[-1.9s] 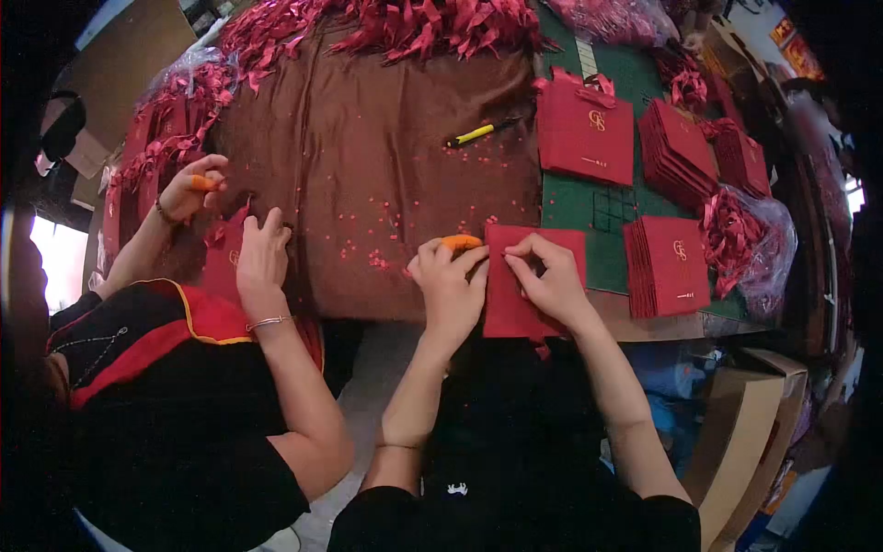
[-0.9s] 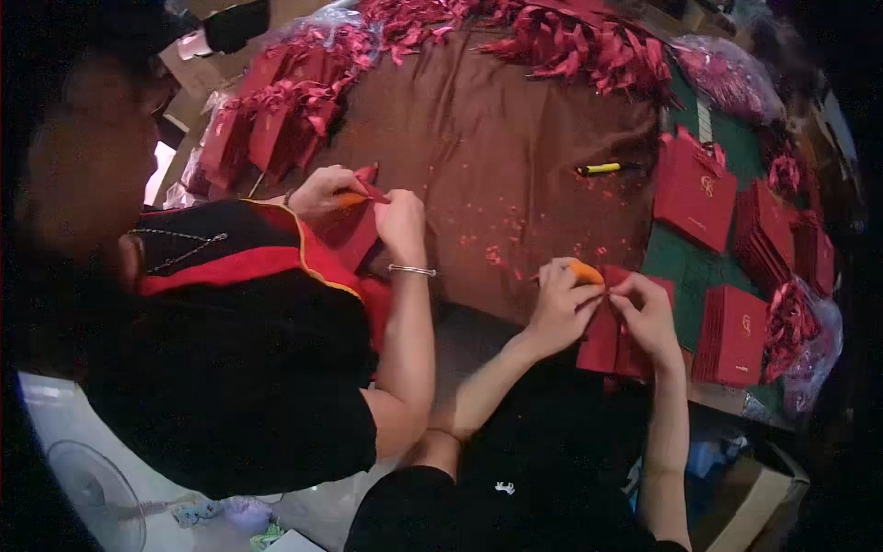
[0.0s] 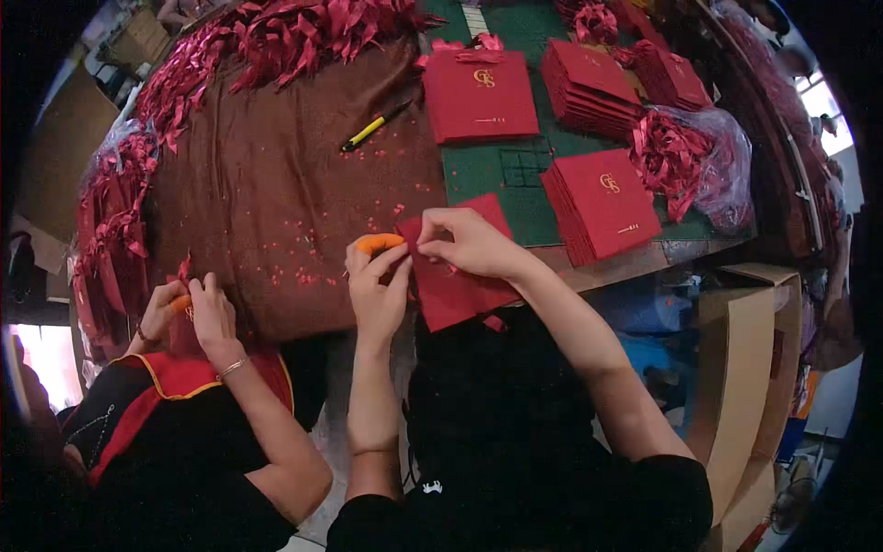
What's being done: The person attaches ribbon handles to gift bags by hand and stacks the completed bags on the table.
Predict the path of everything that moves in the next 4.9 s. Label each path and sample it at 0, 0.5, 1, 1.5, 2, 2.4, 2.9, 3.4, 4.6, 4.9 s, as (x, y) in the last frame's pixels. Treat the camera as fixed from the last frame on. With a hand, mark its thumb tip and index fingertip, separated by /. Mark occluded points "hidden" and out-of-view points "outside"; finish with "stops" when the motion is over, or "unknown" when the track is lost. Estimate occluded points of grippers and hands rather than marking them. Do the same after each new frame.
red satin ribbon: (453, 272) (452, 272) (454, 285) (458, 292) (449, 303) (473, 325) (440, 265) (450, 270) (417, 275) (429, 268)
left hand: (405, 261)/(402, 247) (397, 260)/(404, 246) (359, 263)/(358, 255) (319, 277)/(318, 271) (427, 285)/(411, 251) (427, 282)/(413, 249) (413, 304)/(405, 286) (420, 309)/(417, 299) (421, 313)/(423, 296) (416, 315)/(423, 306)
right hand: (421, 251)/(428, 248) (425, 257)/(428, 239) (430, 266)/(428, 241) (427, 267)/(427, 249) (428, 287)/(432, 256) (510, 376)/(500, 388) (445, 282)/(435, 277) (448, 299)/(455, 294) (435, 307)/(441, 291) (442, 257)/(452, 248)

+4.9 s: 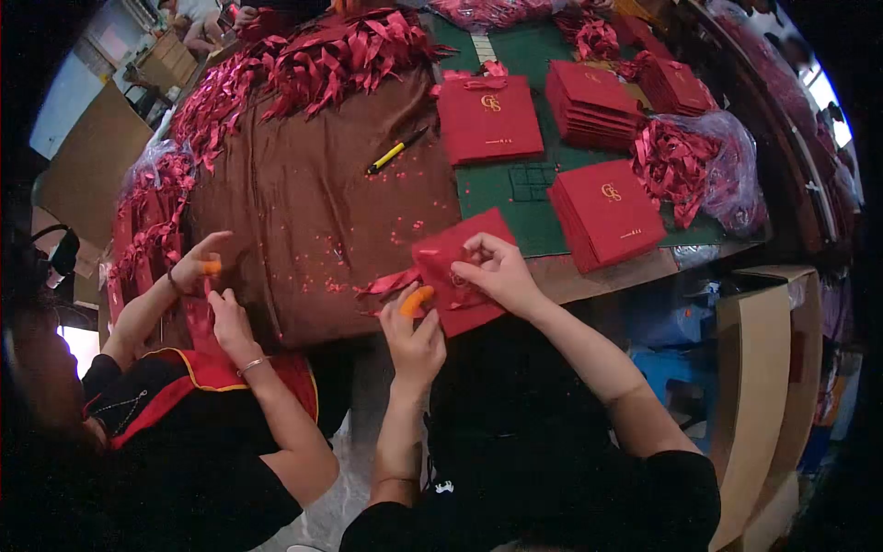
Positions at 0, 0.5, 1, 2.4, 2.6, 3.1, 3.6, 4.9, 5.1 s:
red paper gift bag: (469, 270) (471, 271) (478, 294) (490, 111) stops
red paper gift bag: (611, 208) (611, 208) (611, 208) (611, 208) (611, 208) (616, 218) (547, 201) (490, 277) (490, 275)
red satin ribbon: (441, 273) (429, 294) (433, 317) (489, 75) stops
red satin ribbon: hidden hidden hidden hidden hidden (664, 148) (796, 148) hidden hidden
left hand: (433, 318)/(439, 310) (337, 348)/(333, 342) (329, 336)/(327, 325) (541, 184)/(531, 144) (610, 229)/(616, 195) (618, 215)/(608, 155) (511, 234)/(493, 225) (452, 268)/(443, 248) (450, 270)/(439, 250)
right hand: (454, 264)/(464, 256) (448, 268)/(463, 262) (486, 342)/(457, 305) (650, 88)/(654, 87) (690, 118)/(690, 116) (671, 155)/(668, 149) (837, 166)/(836, 166) (465, 262)/(465, 255) (463, 264)/(466, 257)

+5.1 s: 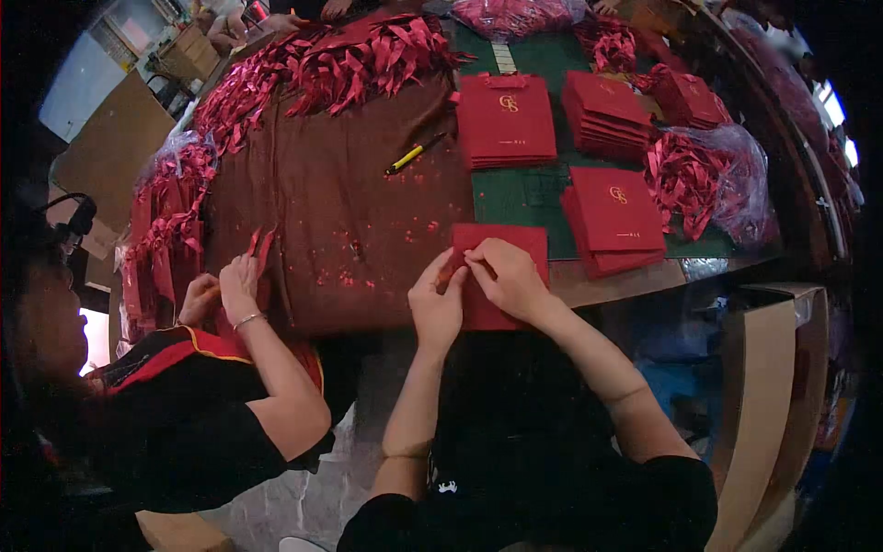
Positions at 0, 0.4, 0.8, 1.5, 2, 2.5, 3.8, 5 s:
red satin ribbon: hidden hidden (500, 264) (516, 276) (510, 282) (495, 295) (501, 317) (500, 242)
left hand: (460, 269)/(451, 249) (461, 268)/(449, 245) (456, 256)/(460, 240) (454, 255)/(457, 248) (450, 259)/(452, 251) (407, 259)/(402, 254) (484, 286)/(463, 250) (456, 307)/(452, 282)
right hand: (473, 263)/(476, 256) (465, 252)/(472, 250) (476, 241)/(480, 238) (480, 257)/(488, 235) (478, 268)/(485, 242) (476, 263)/(485, 245) (526, 375)/(512, 382) (486, 288)/(489, 285)

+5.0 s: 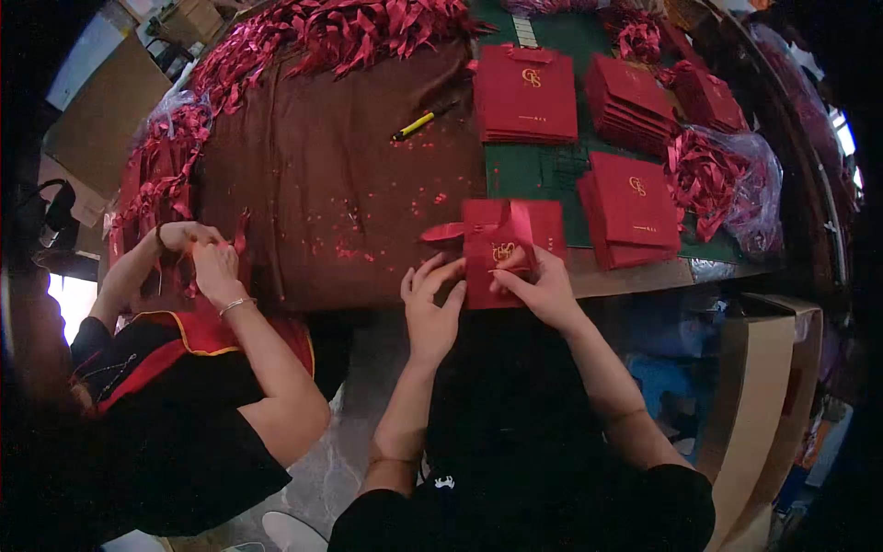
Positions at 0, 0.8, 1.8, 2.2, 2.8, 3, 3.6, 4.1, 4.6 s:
red paper gift bag: (513, 253) (514, 255) (515, 253) (513, 256) (514, 253) (514, 254) (499, 257) (490, 287) (521, 237)
red satin ribbon: (516, 224) (523, 238) (524, 256) (527, 237) (499, 255) (503, 259) (458, 271) (386, 276) (408, 257)
left hand: (464, 288)/(461, 262) (465, 292)/(453, 255) (468, 296)/(470, 257) (465, 298)/(493, 272) (403, 288)/(412, 264) (423, 282)/(432, 265) (387, 277)/(390, 272) (423, 257)/(426, 245) (443, 240)/(444, 225)
right hand: (499, 272)/(501, 268) (488, 286)/(494, 283) (484, 289)/(491, 283) (498, 296)/(510, 262) (513, 256)/(516, 243) (518, 248)/(515, 245) (509, 257)/(511, 256) (577, 310)/(585, 267) (732, 176)/(730, 180)

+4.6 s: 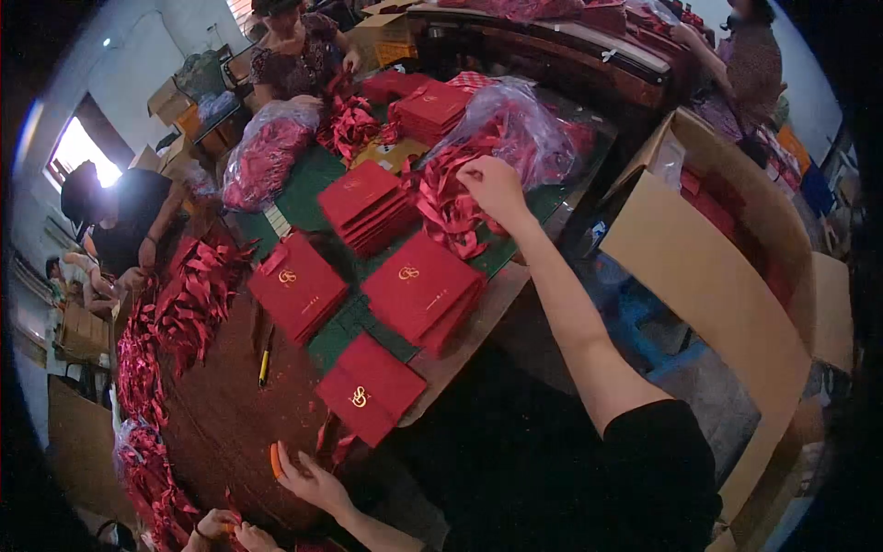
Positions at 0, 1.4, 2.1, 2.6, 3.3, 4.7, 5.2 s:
red paper gift bag: (370, 388) (375, 392) (379, 399) (380, 398) (380, 403) (388, 396) (387, 398)
red satin ribbon: (455, 177) (423, 430) (398, 416) (404, 421) (378, 421) (388, 414) (387, 412)
left hand: (325, 435)/(316, 426) (346, 411)/(325, 406) (335, 420)/(328, 412) (342, 418)/(333, 408) (347, 430)/(336, 417) (352, 422)/(345, 415) (351, 426)/(343, 416)
right hand: (460, 174)/(465, 176) (397, 415)/(388, 409) (348, 404)/(349, 400) (356, 411)/(347, 404) (343, 409)/(342, 407) (359, 404)/(359, 399) (356, 404)/(357, 403)

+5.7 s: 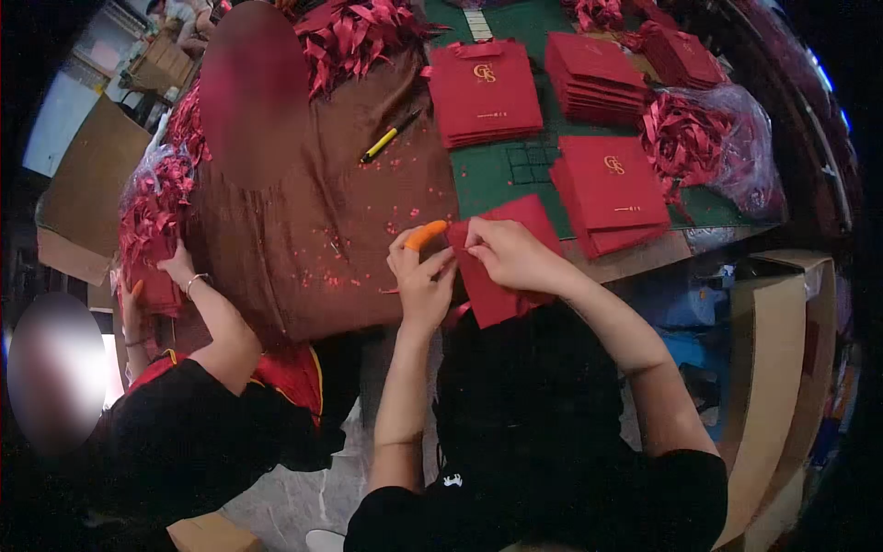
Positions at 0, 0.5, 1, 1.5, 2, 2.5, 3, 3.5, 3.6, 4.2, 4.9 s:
red satin ribbon: (513, 301) (516, 289) (515, 293) (512, 288) (512, 286) (503, 287) (508, 267) (494, 260) (494, 259) (493, 260) (482, 263)
left hand: (453, 262)/(452, 250) (452, 264)/(453, 251) (454, 265)/(452, 251) (449, 264)/(452, 257) (377, 282)/(373, 280) (479, 286)/(464, 249) (471, 287)/(449, 257) (469, 308)/(462, 290) (471, 309)/(463, 291) (473, 311)/(474, 300) (476, 313)/(476, 302)
right hand: (475, 249)/(475, 244) (470, 246)/(473, 244) (472, 251)/(472, 243) (478, 264)/(477, 240) (475, 265)/(480, 249) (523, 313)/(525, 280) (543, 318)/(533, 315) (500, 300)/(503, 289) (498, 303)/(499, 293) stops

